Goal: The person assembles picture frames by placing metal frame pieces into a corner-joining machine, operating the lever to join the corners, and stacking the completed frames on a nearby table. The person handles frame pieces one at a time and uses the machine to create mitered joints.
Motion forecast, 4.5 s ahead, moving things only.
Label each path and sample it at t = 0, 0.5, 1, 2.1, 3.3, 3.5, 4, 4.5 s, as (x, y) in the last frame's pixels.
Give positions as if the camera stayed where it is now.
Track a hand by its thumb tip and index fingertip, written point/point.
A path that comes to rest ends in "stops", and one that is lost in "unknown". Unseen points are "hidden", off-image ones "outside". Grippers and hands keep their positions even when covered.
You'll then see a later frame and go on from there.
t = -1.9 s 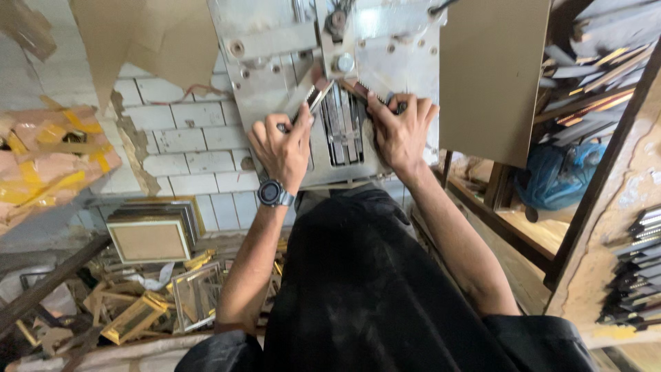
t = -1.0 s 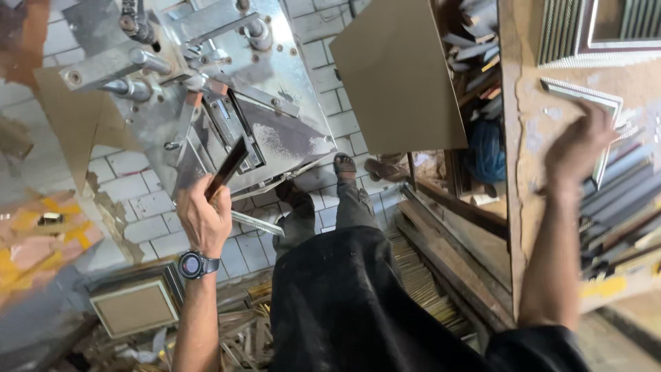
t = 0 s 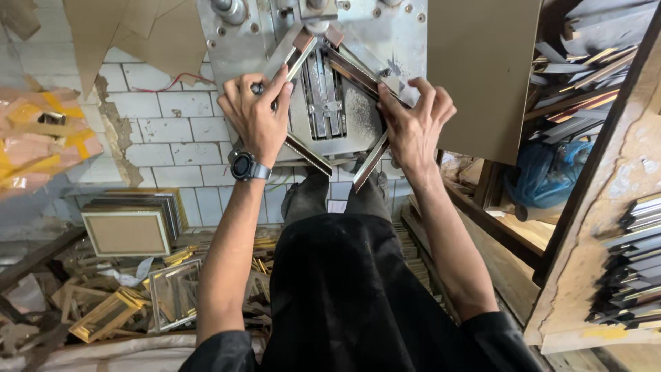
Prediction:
L-shaped brown and silver frame half: (289, 88) (283, 81) (307, 147) (312, 145) (291, 90) (287, 98) (286, 82) (280, 156)
L-shaped brown and silver frame half: (374, 93) (356, 80) (351, 146) (356, 143) (365, 86) (365, 94) (353, 73) (334, 99)
left hand: (290, 84)/(286, 66) (291, 89)/(286, 72) (321, 90)/(317, 49) (323, 84)/(317, 49) (298, 92)/(294, 77) (297, 96)/(295, 80) (294, 83)/(288, 63) (262, 101)/(253, 81)
right hand: (380, 100)/(379, 84) (355, 87)/(354, 72) (338, 89)/(343, 44) (339, 88)/(351, 39) (363, 88)/(360, 71) (366, 93)/(359, 76) (360, 88)/(359, 60) (347, 112)/(351, 98)

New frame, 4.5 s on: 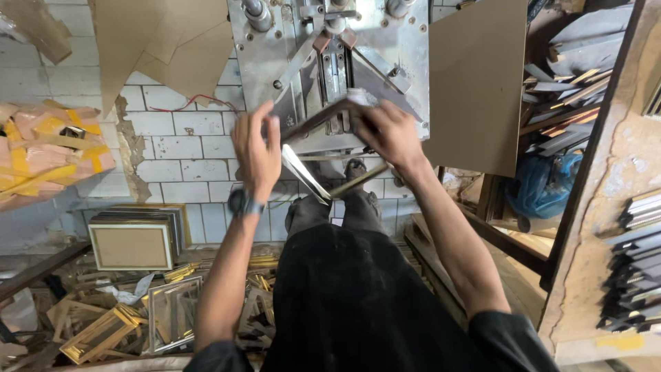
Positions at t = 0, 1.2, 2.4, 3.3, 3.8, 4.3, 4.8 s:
L-shaped brown and silver frame half: (299, 165) (313, 101) (383, 152) outside stops
L-shaped brown and silver frame half: (346, 114) (371, 148) (454, 165) outside stops
mitered frame strip with beaded edge: hidden hidden hidden outside outside (478, 140) (364, 81)
mitered frame strip with beaded edge: hidden hidden hidden outside outside (643, 173) (431, 78)
left hand: (280, 119)/(272, 102) (319, 95)/(304, 75) (331, 185)/(323, 172) outside outside (466, 144)/(462, 128) (356, 100)/(353, 84)
right hand: (358, 126)/(360, 113) (376, 97)/(372, 81) (434, 218)/(455, 225) outside outside (635, 191)/(656, 175) (440, 104)/(447, 82)

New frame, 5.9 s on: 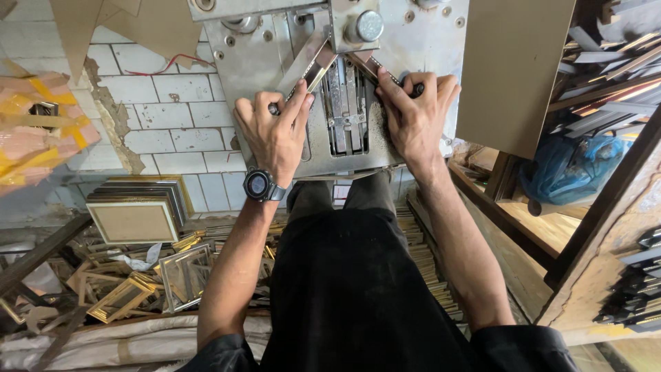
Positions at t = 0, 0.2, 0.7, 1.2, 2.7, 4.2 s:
mitered frame strip with beaded edge: (312, 76) (312, 76) (312, 98) (315, 101) outside outside
mitered frame strip with beaded edge: (376, 72) (375, 68) (375, 94) (372, 96) outside outside
left hand: (310, 102)/(305, 85) (311, 97)/(306, 80) (309, 118)/(305, 102) (311, 112)/(305, 98) outside outside
right hand: (380, 92)/(381, 75) (381, 88)/(380, 71) (380, 111)/(379, 94) (378, 104)/(382, 81) outside outside

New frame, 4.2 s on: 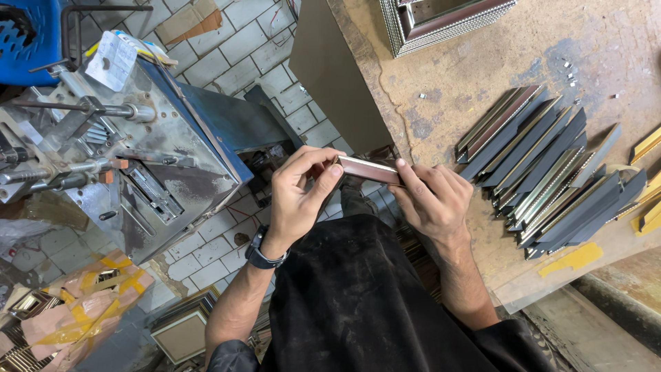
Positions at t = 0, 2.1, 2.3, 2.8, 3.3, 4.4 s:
mitered frame strip with beaded edge: (369, 170) hidden hidden (173, 263) (164, 186) (171, 175)
left hand: (338, 168)/(340, 155) (270, 210)/(254, 188) (275, 213)/(254, 194) (182, 270)/(189, 251) (180, 210)/(159, 202) (180, 191)/(166, 184)
right hand: (390, 185)/(400, 161) (437, 84)/(429, 60) (343, 94)/(334, 75) (201, 284)/(176, 271) (208, 152)/(198, 128) (220, 151)/(213, 142)

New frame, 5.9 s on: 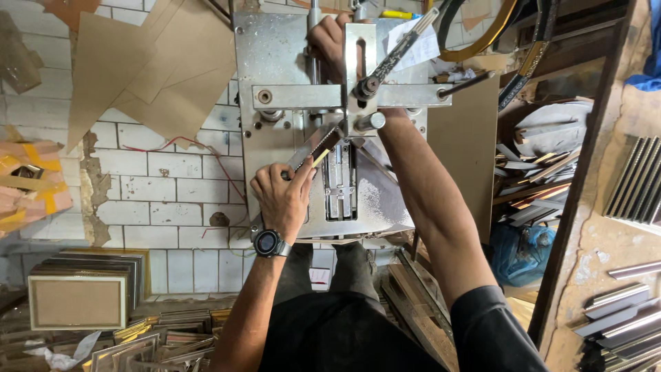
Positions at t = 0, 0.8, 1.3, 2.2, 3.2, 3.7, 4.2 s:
right hand: (312, 52)/(313, 38) (397, 177)/(408, 157) (392, 173)/(402, 166) (393, 175)/(400, 166) (392, 173)/(399, 166) (327, 76)/(311, 41) (311, 41)/(318, 34)

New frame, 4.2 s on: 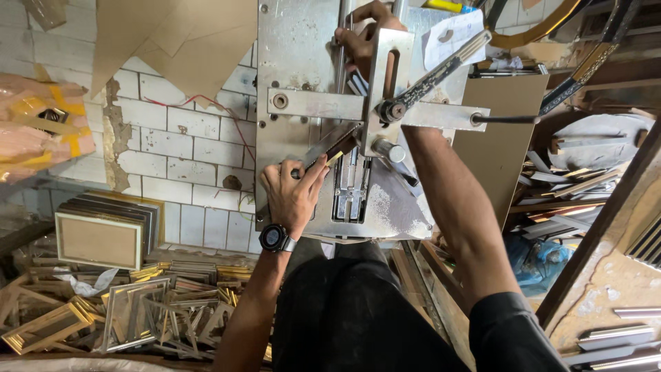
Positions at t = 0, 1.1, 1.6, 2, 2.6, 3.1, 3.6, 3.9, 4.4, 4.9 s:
mitered frame strip with beaded edge: (336, 149) (337, 158) (344, 155) (345, 160) (346, 160) (346, 164) (346, 161) stops
mitered frame strip with shiny edge: hidden hidden hidden outside (521, 284) (401, 186) (399, 173) (396, 168) (392, 169) (389, 168)
left hand: (326, 171)/(325, 156) (327, 176)/(328, 163) (335, 175)/(334, 163) stops
right hand: (345, 26)/(353, 20) (361, 72)/(362, 50) (578, 331)/(572, 323) outside (521, 335)/(529, 315) (408, 214)/(409, 202) (397, 187)/(400, 173) (396, 184)/(400, 170) stops

